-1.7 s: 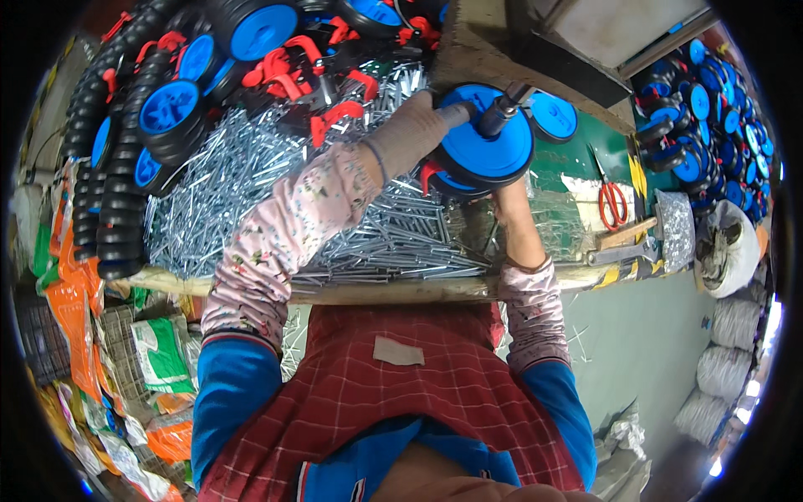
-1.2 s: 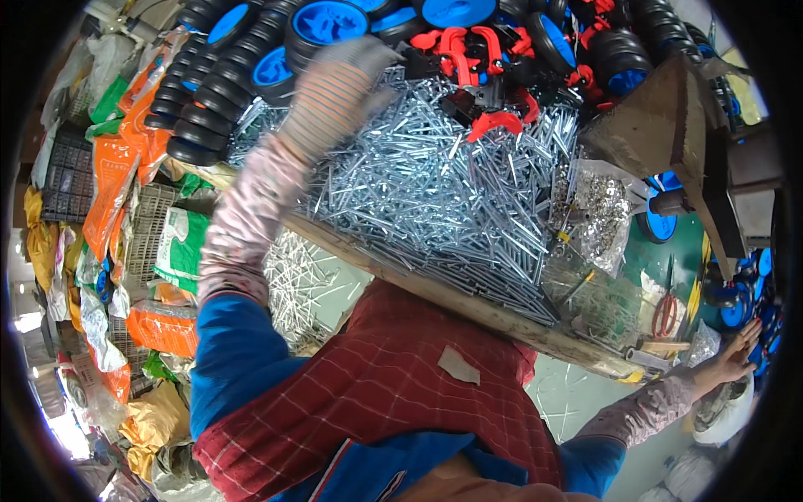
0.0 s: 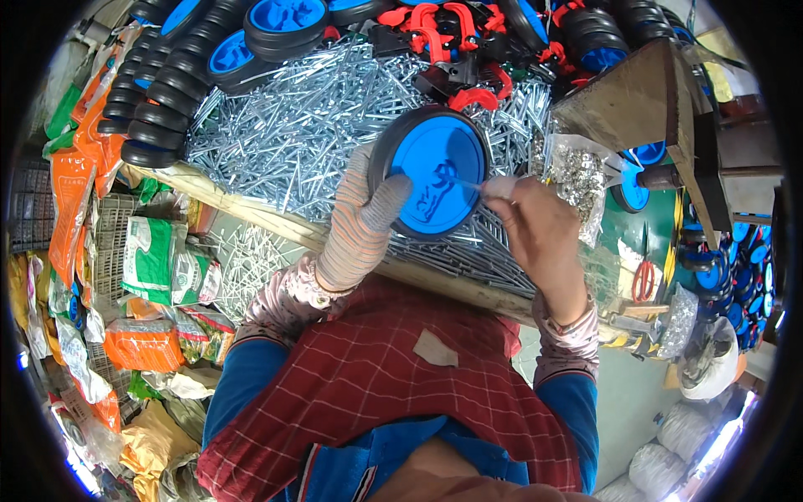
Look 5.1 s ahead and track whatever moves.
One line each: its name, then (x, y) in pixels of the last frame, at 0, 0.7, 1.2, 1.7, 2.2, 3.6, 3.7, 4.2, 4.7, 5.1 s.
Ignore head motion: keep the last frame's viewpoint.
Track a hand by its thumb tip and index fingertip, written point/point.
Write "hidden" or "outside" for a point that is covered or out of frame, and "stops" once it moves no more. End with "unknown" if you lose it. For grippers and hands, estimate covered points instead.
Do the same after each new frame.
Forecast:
blue wheel with black tire: (433, 173) (437, 202) (423, 198) (435, 220) (435, 337) (477, 351) (484, 345) (483, 336) (499, 319) (488, 317)
blue wheel with black tire: (524, 21) (524, 21) (524, 21) (526, 12) (501, 203) (542, 260) (551, 262) (523, 275) (532, 262) (529, 254)
red and black brake bracket: (459, 93) (477, 106) (477, 155) (441, 170) (448, 283) (500, 307) (507, 306) (496, 301) (508, 290) (503, 281)
steel axle pin: (467, 184) (434, 159) (439, 152) (443, 147) (460, 263) (517, 286) (523, 287) hidden hidden hidden
left hand: (408, 180)/(403, 140) (424, 241)/(404, 165) (414, 220)/(400, 141) (387, 223)/(387, 209) (382, 320)/(413, 293) (472, 311)/(488, 314) (487, 304)/(498, 307) (459, 327)/(474, 309) (462, 308)/(481, 299) (462, 299)/(482, 285)
right hand: (485, 205)/(485, 187) (495, 120)/(487, 113) (501, 169)/(486, 150) (523, 40)/(537, 15) (510, 261)/(542, 207) (583, 285)/(550, 228) (586, 291)/(554, 234) (560, 271)/(547, 246) (566, 207)/(569, 206) (570, 201)/(571, 193)

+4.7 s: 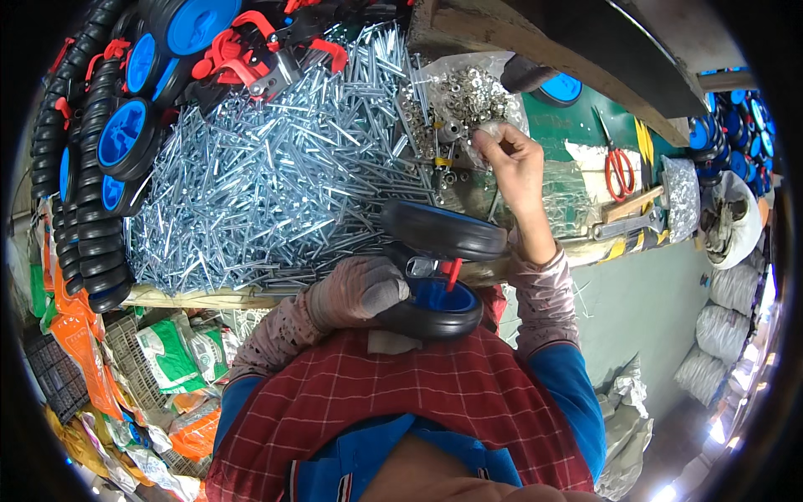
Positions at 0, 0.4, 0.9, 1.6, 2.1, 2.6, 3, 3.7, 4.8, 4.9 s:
blue wheel with black tire: (430, 309) (428, 302) (448, 159) hidden hidden hidden hidden hidden hidden hidden
blue wheel with black tire: (444, 230) (443, 218) (472, 102) (561, 164) hidden hidden hidden hidden hidden hidden
red and black brake bracket: (435, 267) (434, 256) (485, 177) hidden hidden hidden hidden hidden hidden hidden
blue wheel with black tire: (201, 21) (201, 21) (201, 21) (201, 21) (200, 64) (205, 118) (223, 143) (267, 185) (369, 311) (370, 308)
blue wheel with black tire: hidden hidden hidden hidden hidden (200, 77) (219, 98) (272, 137) stops
red and black brake bracket: hidden hidden hidden hidden hidden hidden hidden hidden (324, 176) (321, 192)
steel axle pin: hidden hidden hidden hidden hidden hidden (256, 69) (261, 192) (347, 245) (356, 245)
blue wheel with black tire: hidden hidden hidden hidden hidden (192, 63) (178, 101) stops
left hand: (395, 307)/(404, 294) (397, 293)/(411, 272) (443, 111)/(445, 83) (387, 142)/(382, 91) (207, 22)/outside (204, 121)/(144, 98) (222, 156)/(162, 136) (224, 201)/(234, 171) (331, 318)/(319, 303) (339, 316)/(318, 298)
right hand: (474, 140)/(479, 135) (472, 132)/(472, 121) (485, 123)/(476, 111) (632, 159)/(621, 150) (479, 90)/(474, 82) (381, 59)/(392, 52) (288, 52)/(290, 44) (270, 172)/(277, 172) (360, 142)/(348, 157) (357, 164)/(347, 183)

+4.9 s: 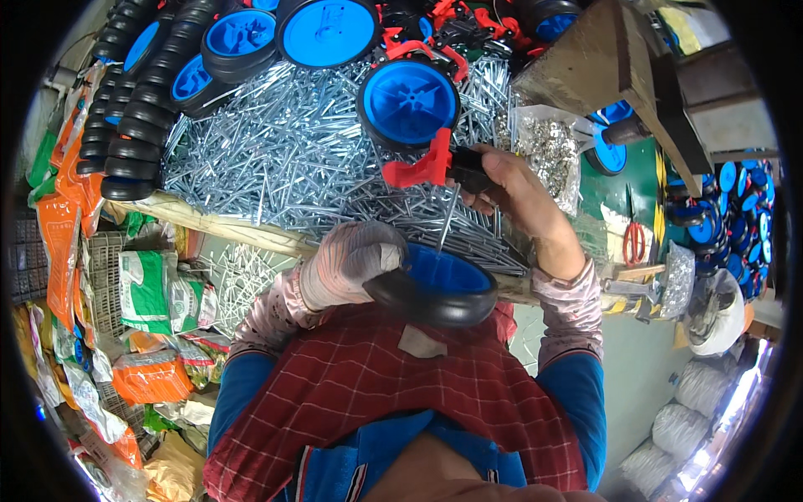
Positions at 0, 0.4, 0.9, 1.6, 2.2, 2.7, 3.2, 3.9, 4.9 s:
blue wheel with black tire: (432, 285) (423, 288) (418, 274) (463, 298) (460, 301) (466, 303) (515, 185) hidden hidden
blue wheel with black tire: (409, 104) (409, 104) (435, 119) (511, 208) (494, 230) (503, 233) (553, 155) (540, 214) hidden
red and black brake bracket: (437, 166) (408, 225) (420, 220) (484, 257) (469, 258) (478, 257) (500, 192) hidden hidden
steel axle pin: (448, 221) (432, 212) (431, 190) (496, 236) hidden hidden hidden hidden hidden
blue wheel with black tire: (327, 33) (327, 33) (327, 33) (327, 33) (327, 33) (327, 33) (327, 33) (327, 33) (350, 95)
left hand: (400, 284)/(399, 256) (387, 283)/(382, 277) (387, 255)/(368, 264) (447, 247)/(448, 279) (439, 297)/(448, 276) (445, 294)/(465, 273) (559, 149)/(544, 135) (511, 192)/(525, 152) (343, 100)/(304, 49)
right hand: (484, 153)/(456, 168) (438, 266)/(432, 230) (467, 122)/(473, 122) (528, 225)/(544, 207) (545, 178)/(552, 173) (540, 165)/(537, 172) (548, 172)/(542, 161) (586, 205)/(580, 194) (480, 120)/(481, 119)

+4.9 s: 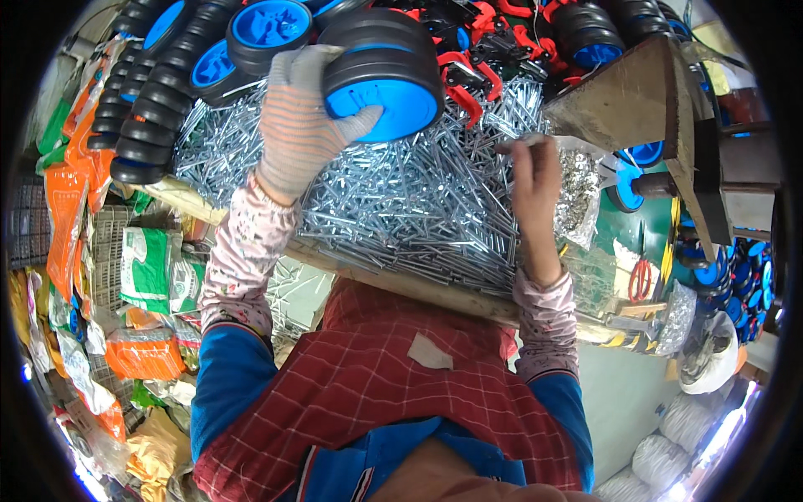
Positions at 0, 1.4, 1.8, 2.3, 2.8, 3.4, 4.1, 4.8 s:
blue wheel with black tire: (381, 105) (429, 173) (429, 207) (420, 227) (383, 240) (420, 286) (474, 317) (477, 311)
blue wheel with black tire: (381, 60) (351, 36) (351, 36) (351, 36) (351, 36) (485, 175) (523, 260) (523, 253)
red and black brake bracket: hidden (431, 77) (478, 95) (453, 142) (396, 179) (453, 251) (513, 295) (515, 288)
steel axle pin: hidden hidden (408, 155) (435, 173) (376, 149) hidden hidden hidden
left hand: (374, 110)/(339, 52) (370, 178)/(379, 136) (416, 243)/(385, 182) (392, 238)/(380, 186) (345, 222)/(338, 213) (398, 256)/(413, 253) (456, 297)/(466, 293) (454, 295)/(471, 286)
right hand: (510, 146)/(511, 144) (432, 220)/(389, 149) (486, 113)/(487, 103) (484, 157)/(465, 144) (376, 84)/(369, 35) (523, 200)/(503, 148) (560, 218)/(562, 213) (561, 197)/(559, 196)

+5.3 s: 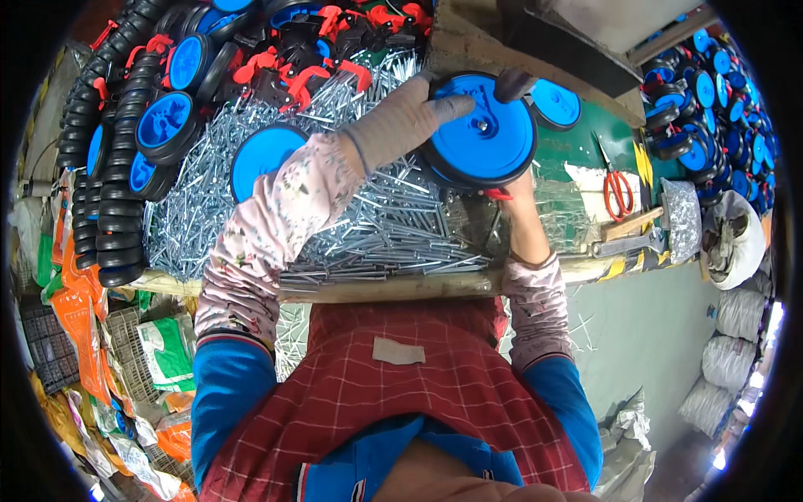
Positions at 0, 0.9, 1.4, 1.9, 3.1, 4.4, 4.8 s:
blue wheel with black tire: (267, 163) (283, 170) (285, 186) (287, 174) (385, 253) (444, 295) (460, 298)
red and black brake bracket: hidden hidden hidden hidden (415, 161) (466, 253) (480, 255)
steel axle pin: hidden hidden hidden (310, 163) (390, 196) (460, 228) (481, 238)
blue wheel with black tire: (553, 103) (553, 103) (553, 103) (553, 103) (553, 103) (556, 140) (496, 205)
left hand: (474, 107)/(460, 98) (283, 172)/(257, 129) (274, 184)/(247, 140) (256, 204)/(247, 174) (308, 213)/(348, 219) (416, 301)/(422, 268) (466, 293)/(486, 264)
right hand: (487, 149)/(487, 133) (747, 193)/(740, 170) (384, 138)/(368, 135) (326, 161)/(321, 148) (448, 166)/(428, 157) (554, 151)/(567, 130) (538, 228)/(518, 185)

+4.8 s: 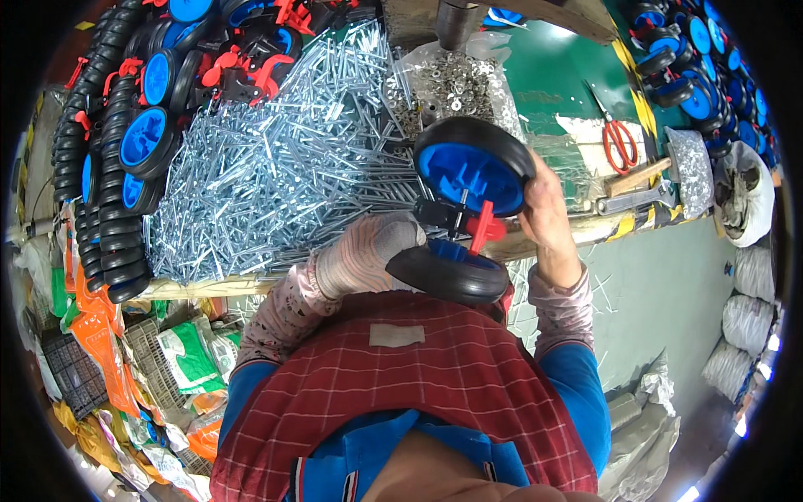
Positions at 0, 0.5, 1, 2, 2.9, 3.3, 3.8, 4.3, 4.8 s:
blue wheel with black tire: (448, 271) (432, 274) (428, 265) hidden hidden hidden hidden hidden hidden
red and black brake bracket: (467, 222) (442, 241) (441, 227) (452, 151) (560, 161) (604, 169) stops
blue wheel with black tire: (474, 167) (437, 195) (430, 186) (432, 87) hidden hidden hidden hidden hidden
strung bundle of black wheels: hidden hidden hidden outside outside (621, 58) (588, 77) (593, 60) (579, 56)
red-handled scissors: (615, 136) (615, 136) (615, 136) (615, 136) (615, 136) (615, 136) (607, 134) (645, 130) (613, 83)
left hand: (448, 267)/(473, 232) (393, 269)/(405, 257) (404, 268)/(414, 243) (410, 83)/(413, 57) (419, 202)/(438, 173) (577, 148)/(592, 125) (588, 82)/(573, 43) (573, 78)/(564, 48) (571, 79)/(559, 51)
right hand: (524, 186)/(499, 142) (460, 113)/(469, 100) (450, 103)/(448, 104) (458, 99)/(449, 90) (523, 6)/outside (564, 189)/(555, 155) (609, 147)/(619, 127) (645, 132)/(625, 121) (592, 76)/(600, 105)

